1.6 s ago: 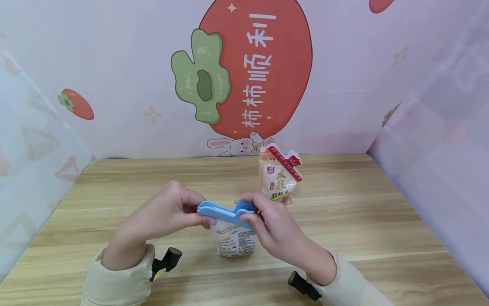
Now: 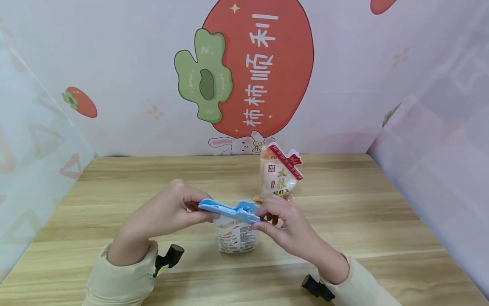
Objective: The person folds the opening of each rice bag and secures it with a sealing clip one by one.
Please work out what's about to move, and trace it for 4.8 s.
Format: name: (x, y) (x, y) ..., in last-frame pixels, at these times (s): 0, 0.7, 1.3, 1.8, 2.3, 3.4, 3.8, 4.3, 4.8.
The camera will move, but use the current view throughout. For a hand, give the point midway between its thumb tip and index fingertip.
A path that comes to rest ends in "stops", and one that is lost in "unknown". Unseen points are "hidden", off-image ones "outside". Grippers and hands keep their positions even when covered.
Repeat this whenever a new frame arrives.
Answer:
white rice bag: (237, 235) (236, 234) (236, 235) (235, 232) (230, 225) (220, 203) (218, 196) (215, 188) (213, 184)
blue sealing clip: (231, 210) (233, 215) (234, 216) (233, 211) (226, 201) (215, 179) (213, 170) (210, 163) (209, 159)
left hand: (217, 221) (221, 233) (225, 240) (227, 236) (221, 226) (211, 205) (208, 198) (206, 191) (205, 186)
right hand: (252, 227) (256, 234) (252, 237) (249, 237) (245, 227) (234, 209) (232, 201) (229, 192) (226, 188)

